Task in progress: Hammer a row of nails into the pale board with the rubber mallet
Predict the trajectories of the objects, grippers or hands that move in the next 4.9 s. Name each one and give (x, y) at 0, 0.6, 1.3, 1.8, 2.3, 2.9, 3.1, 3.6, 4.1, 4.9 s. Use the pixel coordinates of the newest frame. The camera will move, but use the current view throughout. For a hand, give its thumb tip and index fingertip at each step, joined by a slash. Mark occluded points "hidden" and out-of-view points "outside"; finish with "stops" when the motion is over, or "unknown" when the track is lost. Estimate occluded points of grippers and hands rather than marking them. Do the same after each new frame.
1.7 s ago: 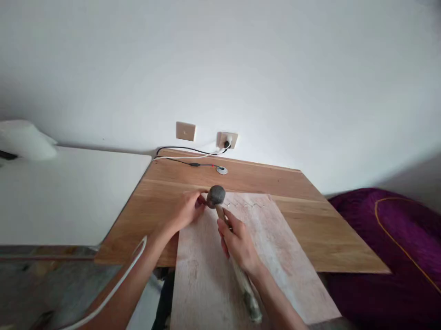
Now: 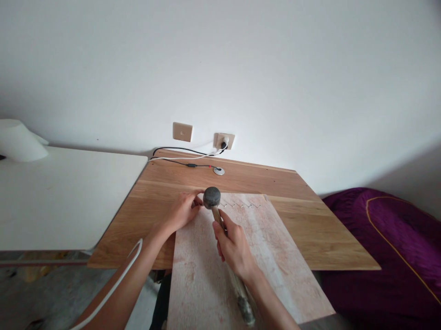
rubber mallet with pale handle: (226, 249) (235, 254) (264, 281) (257, 273) (262, 256) stops
left hand: (198, 207)/(209, 195) (200, 206)/(207, 194) (195, 195)/(193, 195) (194, 198)/(194, 200) (197, 198)/(200, 199) (215, 206)/(216, 203) (217, 201)/(217, 201) stops
right hand: (213, 222)/(210, 216) (225, 225)/(225, 215) (271, 264)/(277, 246) (258, 271)/(251, 259) (270, 274)/(261, 258) (289, 259)/(283, 260) (291, 255)/(285, 258) (291, 252)/(285, 253) stops

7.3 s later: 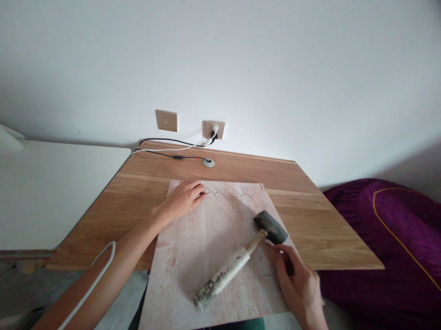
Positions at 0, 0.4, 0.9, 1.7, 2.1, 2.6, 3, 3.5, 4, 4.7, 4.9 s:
rubber mallet with pale handle: (244, 254) (244, 254) (244, 254) (244, 254) (244, 254) (244, 254) (244, 254) (243, 254) (249, 266) (233, 234) (230, 229)
small metal nail: hidden (205, 202) (205, 202) (205, 202) (205, 202) (204, 198) (201, 191) (204, 191) (202, 189) stops
left hand: (206, 194)/(201, 197) (197, 195)/(200, 195) (189, 194)/(194, 195) (190, 193)/(193, 195) (205, 204)/(205, 199) (205, 201)/(206, 201) (197, 191)/(202, 194) (197, 193)/(204, 194) (197, 194)/(205, 190) (198, 194)/(206, 186) (198, 195)/(205, 185)
right hand: (277, 252)/(272, 252) (279, 251)/(272, 252) (278, 252)/(272, 251) (279, 251)/(272, 251) (279, 251)/(272, 251) (278, 251)/(272, 251) (279, 252)/(274, 251) (249, 240)/(246, 239) (237, 239)/(253, 234) (217, 206)/(215, 203) (217, 209)/(212, 204)

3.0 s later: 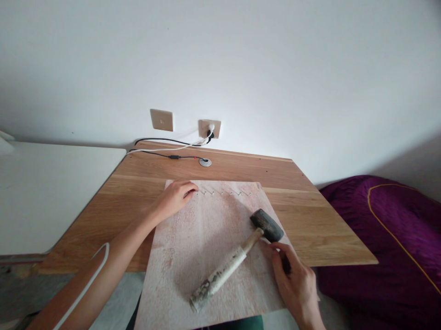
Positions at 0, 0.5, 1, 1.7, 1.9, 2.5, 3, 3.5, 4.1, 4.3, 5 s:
rubber mallet with pale handle: (240, 252) (240, 253) (247, 265) (231, 233) (228, 228) (228, 227) (227, 228) (228, 227) (250, 258) (236, 255) (318, 233)
left hand: (194, 191)/(199, 194) (193, 193)/(200, 194) (194, 195)/(201, 190) (194, 194)/(202, 186) (195, 195)/(202, 185) (193, 195)/(200, 189) (192, 194)/(200, 188) (191, 195)/(202, 183) (197, 194)/(202, 180) (195, 189)/(200, 180) (174, 178)/(174, 179)
right hand: (275, 250)/(271, 250) (246, 239)/(243, 238) (233, 239)/(249, 233) (213, 206)/(212, 203) (214, 209)/(208, 204) (212, 210)/(207, 203) (212, 211)/(206, 202) (211, 212)/(206, 202) (249, 236)/(245, 235) (237, 235)/(234, 235) (207, 327)/(207, 283)

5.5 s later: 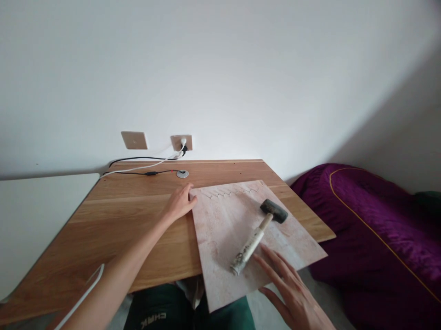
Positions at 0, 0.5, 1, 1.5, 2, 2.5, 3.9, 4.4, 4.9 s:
pale wooden board: (244, 229) (270, 218) (268, 217) (266, 220) (248, 231) (221, 248) (194, 256) stops
left hand: (194, 197)/(195, 190) (220, 189)/(219, 184) (223, 188)/(223, 183) (221, 191)/(222, 187) (200, 198)/(203, 196) (168, 205)/(171, 208) (169, 214)/(174, 213) (170, 213)/(174, 213) (173, 211)/(172, 213)
right hand: (266, 283)/(256, 257) (292, 260)/(282, 243) (325, 226)/(330, 220) (318, 223)/(316, 220) (303, 234)/(303, 225) (289, 260)/(276, 247) (221, 201)/(223, 204) stops

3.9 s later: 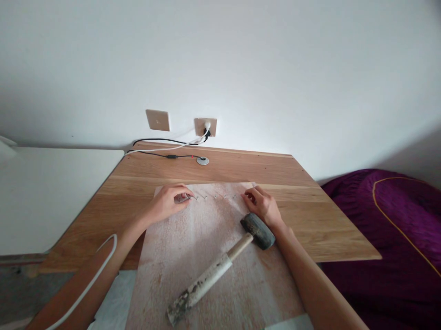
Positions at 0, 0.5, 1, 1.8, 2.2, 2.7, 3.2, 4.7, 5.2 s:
left hand: (188, 200)/(194, 199) (190, 198)/(193, 199) (193, 197)/(192, 199) (177, 202)/(183, 201) (179, 200)/(184, 202) (185, 198)/(179, 201) (193, 204)/(194, 203) (205, 198)/(197, 200) (207, 199)/(193, 201)

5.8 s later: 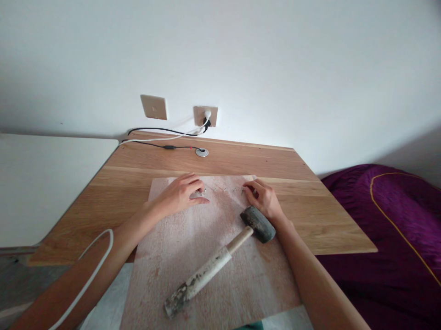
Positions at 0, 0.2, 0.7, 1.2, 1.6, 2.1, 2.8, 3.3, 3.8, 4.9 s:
left hand: (209, 201)/(202, 195) (208, 195)/(210, 191) (210, 190)/(202, 192) (219, 202)/(209, 200) (217, 191)/(213, 190) (219, 190)/(214, 187) (217, 182)/(210, 185) (227, 189)/(223, 188) (231, 186)/(225, 184) (235, 188)/(232, 189)

